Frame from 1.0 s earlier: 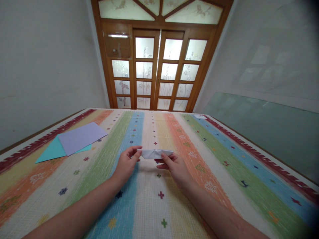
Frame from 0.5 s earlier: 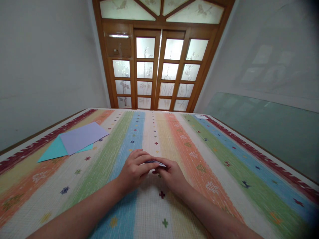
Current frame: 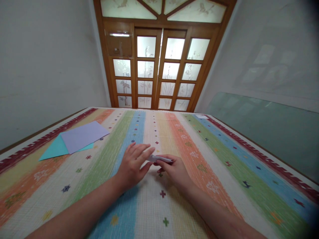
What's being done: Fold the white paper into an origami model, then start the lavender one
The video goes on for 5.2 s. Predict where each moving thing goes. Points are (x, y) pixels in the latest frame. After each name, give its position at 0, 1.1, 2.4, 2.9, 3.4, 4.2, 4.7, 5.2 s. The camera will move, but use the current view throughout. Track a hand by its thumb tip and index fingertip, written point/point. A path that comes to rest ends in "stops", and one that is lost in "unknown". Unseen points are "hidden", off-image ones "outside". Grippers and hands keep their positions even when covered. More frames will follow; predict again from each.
white origami boat: (159, 159) (154, 156) (149, 156) (159, 138) (195, 128) stops
left hand: (149, 162)/(153, 148) (144, 149)/(147, 151) (141, 149)/(145, 151) (142, 158)/(145, 157) (149, 165)/(151, 166) (149, 165)/(152, 166) (150, 167)/(153, 167) (139, 157)/(144, 156)
right hand: (158, 161)/(155, 158) (165, 152)/(160, 153) (158, 161)/(154, 161) (170, 142)/(168, 142) (200, 131)/(200, 130) (196, 132)/(198, 127) (196, 133)/(200, 127) (180, 148)/(182, 143)

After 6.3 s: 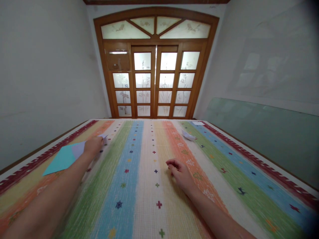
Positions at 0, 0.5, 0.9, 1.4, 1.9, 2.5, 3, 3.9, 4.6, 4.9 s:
lavender paper sheet: (82, 147) (148, 171) (153, 180) (152, 178) (144, 164) (151, 170) (157, 180) (151, 169) (148, 176) (149, 177)
left hand: (106, 140)/(104, 144) (158, 196)/(158, 196) (139, 159)/(141, 154) (136, 159)/(137, 156) (127, 155)/(127, 153) (124, 149)/(126, 151) (142, 172)/(145, 166) (143, 169)/(143, 156) (140, 171)/(139, 161) (145, 177)/(145, 164)
right hand: (169, 165)/(167, 164) (169, 162)/(171, 153) (168, 170)/(174, 150) (170, 164)/(175, 149) (165, 181)/(160, 167) (171, 164)/(170, 161) (173, 161)/(172, 158) unknown

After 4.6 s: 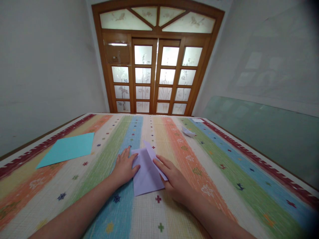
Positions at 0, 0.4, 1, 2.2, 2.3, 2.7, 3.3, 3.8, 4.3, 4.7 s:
lavender paper sheet: (148, 171) (149, 171) (154, 171) (153, 171) (153, 172) (162, 187) (161, 196) (165, 191) (156, 181) (154, 191)
left hand: (139, 166)/(138, 156) (144, 172)/(144, 159) (145, 177)/(150, 165) (141, 170)/(145, 166) (142, 171)/(146, 166) (147, 188)/(157, 177) (147, 166)/(145, 173) (143, 157)/(146, 168) (145, 154)/(148, 163) (147, 158)/(146, 165)
right hand: (164, 176)/(154, 160) (163, 180)/(154, 161) (172, 171)/(159, 158) (160, 168)/(159, 154) (163, 163)/(164, 151) (164, 161)/(168, 154) (161, 173)/(164, 152) (163, 166)/(162, 157) (159, 160)/(158, 154) (156, 165)/(156, 158)

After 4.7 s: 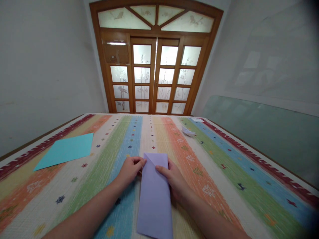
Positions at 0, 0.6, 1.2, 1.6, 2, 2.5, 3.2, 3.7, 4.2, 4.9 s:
lavender paper sheet: (156, 193) (154, 199) (152, 199) (153, 199) (153, 199) (151, 198) (152, 198) (152, 199) (150, 196) (151, 194)
left hand: (148, 160)/(146, 166) (147, 161)/(148, 167) (146, 159)/(147, 166) (146, 160)/(147, 166) (148, 161)/(148, 168) (146, 159)/(146, 165) (145, 158)/(145, 166) (146, 160)/(146, 167) (143, 156)/(143, 163) (141, 155)/(141, 163)
right hand: (157, 166)/(157, 159) (157, 167)/(156, 164) (157, 168)/(156, 164) (157, 168)/(156, 164) (158, 168)/(157, 165) (161, 163)/(156, 163) (165, 160)/(163, 164) (168, 159)/(167, 168) (161, 162)/(158, 170) (160, 162)/(154, 170)

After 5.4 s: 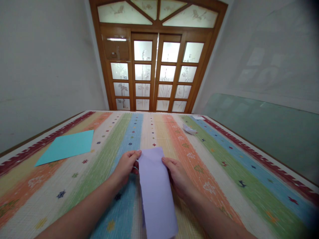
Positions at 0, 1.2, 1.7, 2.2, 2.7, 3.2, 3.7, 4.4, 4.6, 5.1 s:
lavender paper sheet: (156, 189) (148, 172) (145, 156) (149, 153) (152, 174) (153, 180) (152, 182) (151, 191) stops
left hand: (141, 150)/(141, 158) (135, 149)/(132, 153) (131, 144)/(129, 148) unknown
right hand: (162, 158)/(159, 166) (168, 162)/(170, 170) (175, 147)/(173, 152) (161, 160)/(156, 164) (160, 161)/(161, 170) (165, 156)/(163, 160) (165, 156)/(163, 160) (163, 158)/(159, 160) (163, 158)/(160, 162) (163, 158)/(163, 164)

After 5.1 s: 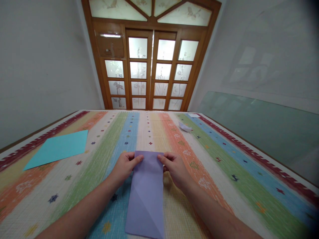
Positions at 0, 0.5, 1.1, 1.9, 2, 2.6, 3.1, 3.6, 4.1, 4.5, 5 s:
lavender paper sheet: (147, 191) (147, 191) (147, 192) (155, 205) (155, 206) (155, 203) (155, 203) (156, 202) (155, 199) (144, 201) (143, 149)
left hand: (144, 156)/(145, 161) (144, 156)/(144, 161) (145, 157)/(145, 159) (153, 178)/(158, 173) (151, 178)/(157, 174) (142, 179)/(140, 178) (136, 184)/(137, 187) (136, 217)/(135, 222) (139, 200)/(152, 204) (144, 162)/(144, 162) (121, 141)/(123, 142)
right hand: (158, 156)/(159, 162) (159, 155)/(157, 160) (158, 155)/(156, 162) (156, 163)/(157, 169) (157, 163)/(158, 169) (157, 163)/(159, 167) (157, 163)/(159, 167) (157, 163)/(159, 167) (157, 161)/(159, 165) (151, 165)/(152, 168) (167, 146)/(161, 147)

